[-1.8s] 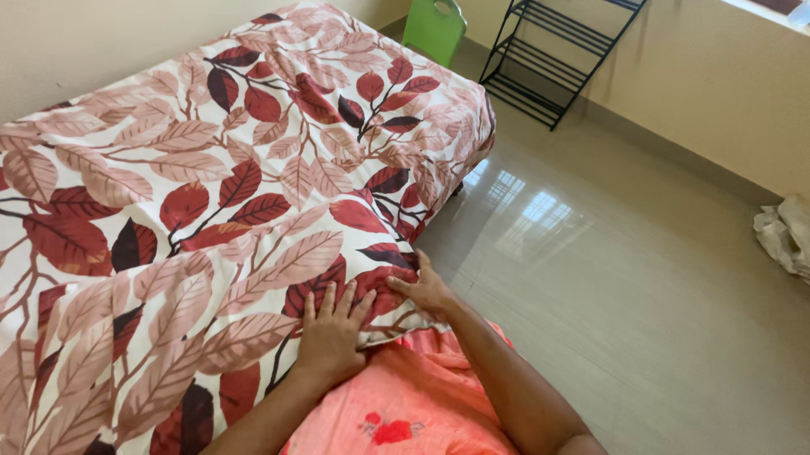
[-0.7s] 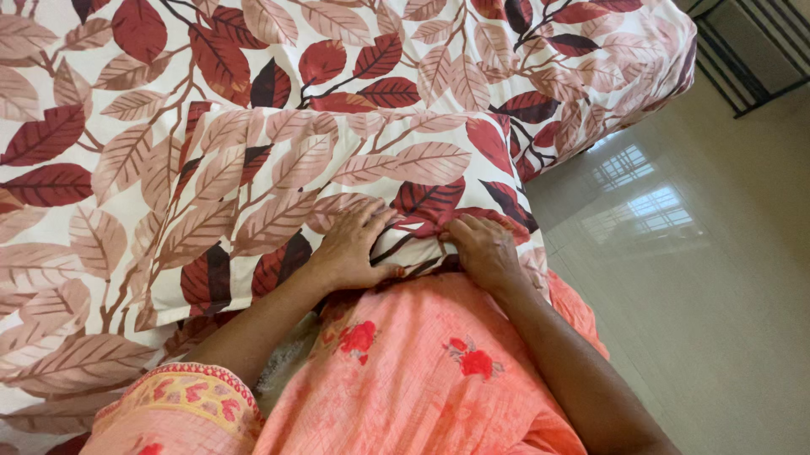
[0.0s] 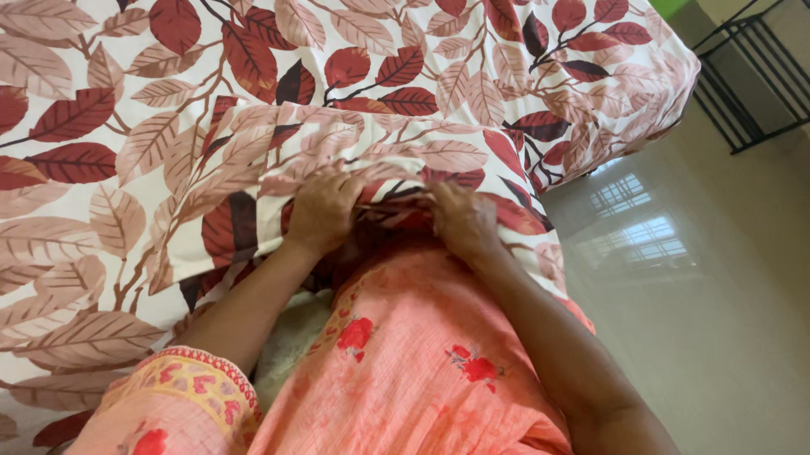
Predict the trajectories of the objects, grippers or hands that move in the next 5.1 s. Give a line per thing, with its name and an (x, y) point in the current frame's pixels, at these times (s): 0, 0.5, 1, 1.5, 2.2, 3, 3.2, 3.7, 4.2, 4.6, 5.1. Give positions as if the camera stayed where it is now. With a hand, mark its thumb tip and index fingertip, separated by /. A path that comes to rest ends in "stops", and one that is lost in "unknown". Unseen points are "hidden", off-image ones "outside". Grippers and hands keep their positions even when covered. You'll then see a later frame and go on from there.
leaf-print pillow: (361, 183) (390, 196) (402, 200) (404, 200) (409, 205) (415, 200) (418, 208) (417, 206) (415, 200) (418, 211) (413, 210)
left hand: (357, 190)/(361, 184) (362, 290)/(396, 236) (321, 278)/(347, 217) (313, 229)/(308, 192) (331, 231)/(332, 203) (364, 226)/(366, 196) (353, 210)/(348, 180) (366, 152)/(351, 119) (406, 147)/(385, 118) (399, 194)/(383, 157) (415, 215)/(404, 212)
right hand: (433, 200)/(427, 178) (485, 257)/(481, 234) (404, 260)/(400, 208) (390, 273)/(376, 243) (395, 276)/(380, 254) (393, 286)/(383, 259) (386, 293)/(386, 251) (424, 223)/(423, 199) (417, 223)/(421, 195) (418, 208)/(424, 181) (432, 219)/(438, 220)

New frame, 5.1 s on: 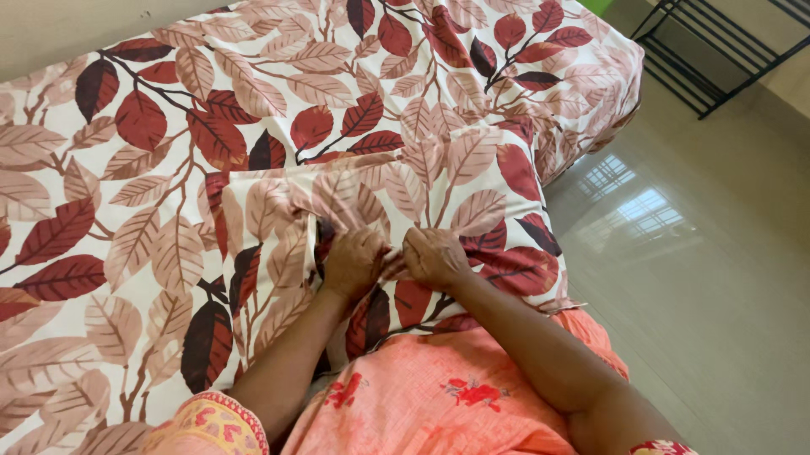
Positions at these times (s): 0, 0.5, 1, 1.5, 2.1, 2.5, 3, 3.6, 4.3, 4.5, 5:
leaf-print pillow: (386, 240) (376, 247) (387, 246) (383, 250) (374, 256) (378, 244) (377, 247) (366, 201) (368, 167) (355, 183) (345, 186)
left hand: (389, 245)/(379, 244) (414, 284)/(400, 296) (410, 259)/(400, 228) (415, 223)/(381, 219) (422, 238)/(389, 226) (319, 214)/(288, 177) (265, 265)/(273, 277) (246, 240)/(226, 246) (255, 245)/(217, 245) (249, 249)/(200, 223) (299, 211)/(286, 183)
right hand: (405, 245)/(412, 244) (409, 186)/(419, 160) (411, 196)/(444, 192) (440, 198)/(463, 182) (562, 182)/(578, 178) (511, 221)/(524, 208) (519, 228)/(525, 238) (517, 192)/(541, 179) (525, 154)/(545, 141) (500, 185)/(511, 152) (333, 255)/(298, 240)

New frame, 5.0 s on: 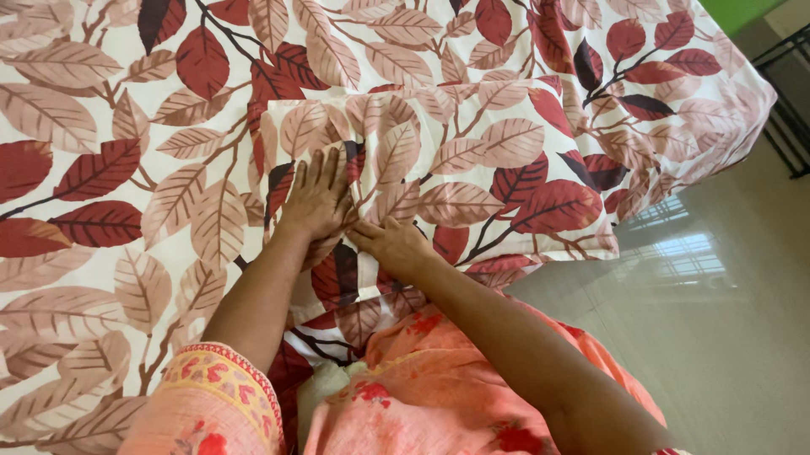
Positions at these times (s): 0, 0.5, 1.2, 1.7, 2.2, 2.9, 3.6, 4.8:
left hand: (352, 196)/(345, 163) (363, 235)/(355, 207) (361, 219)/(329, 191) (334, 191)/(311, 152) (321, 187)/(311, 154) (356, 268)/(357, 229) (302, 202)/(267, 172) (350, 216)/(310, 191)
right hand: (380, 254)/(347, 230) (379, 288)/(367, 282) (405, 294)/(378, 251) (413, 309)/(381, 268) (394, 282)/(389, 256) (370, 301)/(363, 296) (403, 306)/(376, 256) (405, 318)/(380, 261)

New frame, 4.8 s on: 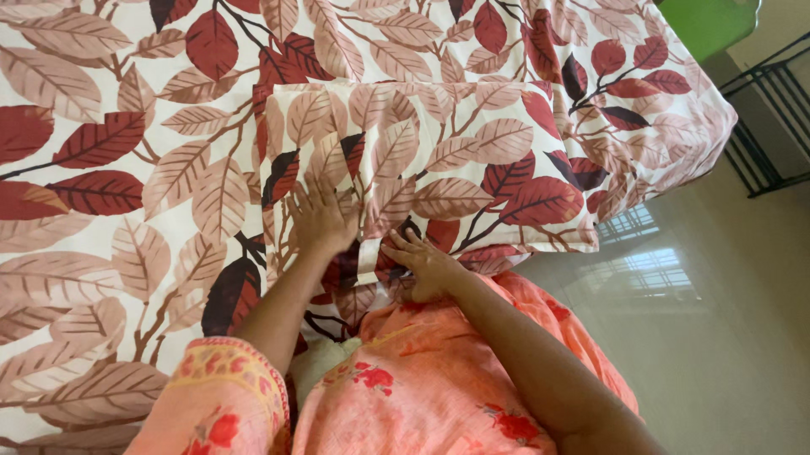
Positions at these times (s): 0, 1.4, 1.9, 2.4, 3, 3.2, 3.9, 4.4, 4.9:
leaf-print pillow: (420, 173) (399, 174) (383, 177) (375, 187) (381, 181) (381, 181) (346, 175) stops
left hand: (357, 201)/(320, 175) (447, 261)/(445, 228) (448, 264)/(463, 228) (448, 267)/(462, 209) (447, 269)/(467, 202) (466, 242)/(468, 192) (524, 135)/(519, 98) (536, 88)/(502, 57) (530, 144)/(498, 103)
right hand: (405, 300)/(384, 245) (474, 241)/(469, 221) (508, 224)/(513, 210) (493, 229)/(504, 206) (480, 264)/(499, 218) (490, 236)/(494, 215) (524, 172)/(528, 151) (617, 88)/(628, 76) (559, 119)/(556, 107)

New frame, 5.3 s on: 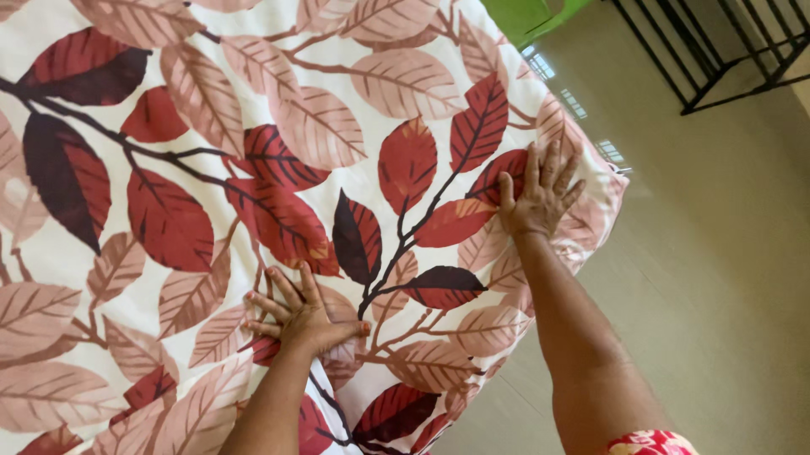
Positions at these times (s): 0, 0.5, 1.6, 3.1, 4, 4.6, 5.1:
left hand: (369, 330)/(298, 261) (370, 329)/(301, 265) (364, 289)/(316, 240) (311, 125)/(206, 64) (299, 173)/(216, 119) (515, 309)/(460, 221) (501, 318)/(455, 225)
right hand: (501, 176)/(533, 145) (512, 172)/(544, 142) (290, 178)/(261, 137) outside (515, 151)/(546, 117) (610, 204)/(625, 222) (614, 235)/(618, 243)

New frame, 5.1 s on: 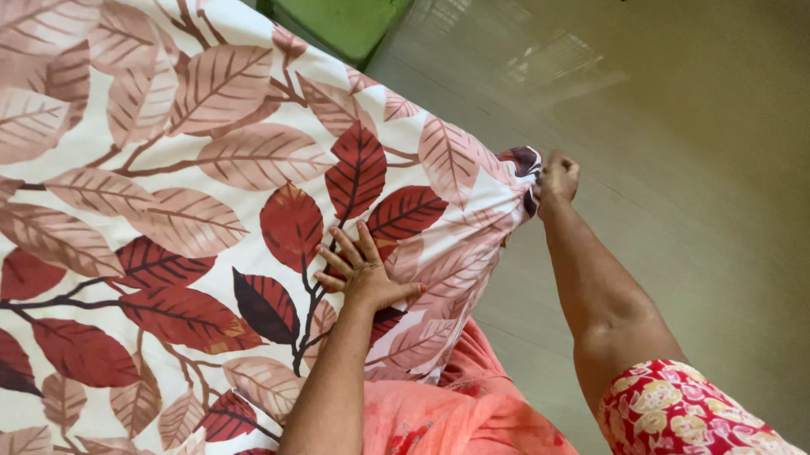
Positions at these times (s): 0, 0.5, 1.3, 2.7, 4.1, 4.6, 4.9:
left hand: (423, 293)/(356, 222) (416, 287)/(344, 218) (425, 287)/(357, 217) (340, 146)/(235, 106) (254, 426)/(236, 395) outside outside
right hand: (546, 160)/(556, 164) (548, 208)/(540, 221) (353, 105)/(355, 63) (130, 32)/outside (343, 270)/(335, 231) (319, 349)/(298, 317) outside/(312, 384)

